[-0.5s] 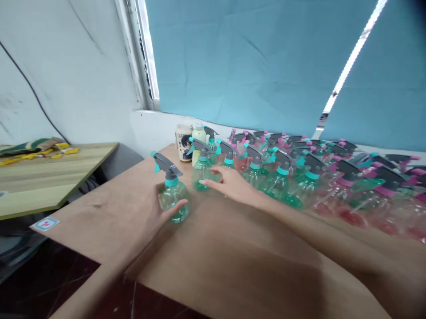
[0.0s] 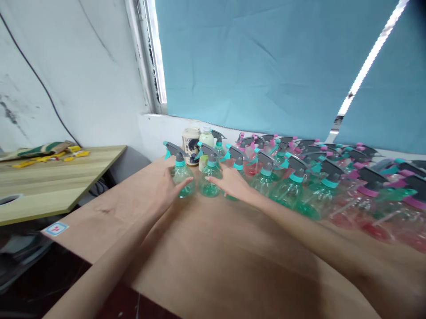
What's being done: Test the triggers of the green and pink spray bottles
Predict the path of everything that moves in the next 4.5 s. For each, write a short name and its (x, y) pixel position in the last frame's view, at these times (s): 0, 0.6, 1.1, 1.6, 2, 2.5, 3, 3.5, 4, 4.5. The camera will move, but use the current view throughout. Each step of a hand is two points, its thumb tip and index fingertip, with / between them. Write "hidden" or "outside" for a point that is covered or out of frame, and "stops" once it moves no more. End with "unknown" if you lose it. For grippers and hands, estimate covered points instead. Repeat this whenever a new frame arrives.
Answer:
green spray bottle with gray and teal trigger: (211, 175) (210, 176) (222, 200) (331, 248) outside (422, 253) outside outside outside outside
left hand: (192, 176)/(180, 168) (194, 176)/(179, 163) (204, 202)/(192, 182) (338, 282)/(312, 220) outside/(396, 240) (423, 299)/(386, 233) (363, 272)/(352, 232) (365, 270)/(350, 234) (361, 264)/(350, 236) (359, 266)/(348, 239)
right hand: (208, 177)/(215, 167) (204, 176)/(213, 170) (218, 204)/(228, 187) (345, 267)/(332, 231) outside/(411, 220) (422, 226)/(398, 209) outside outside outside/(406, 207) outside/(410, 208)

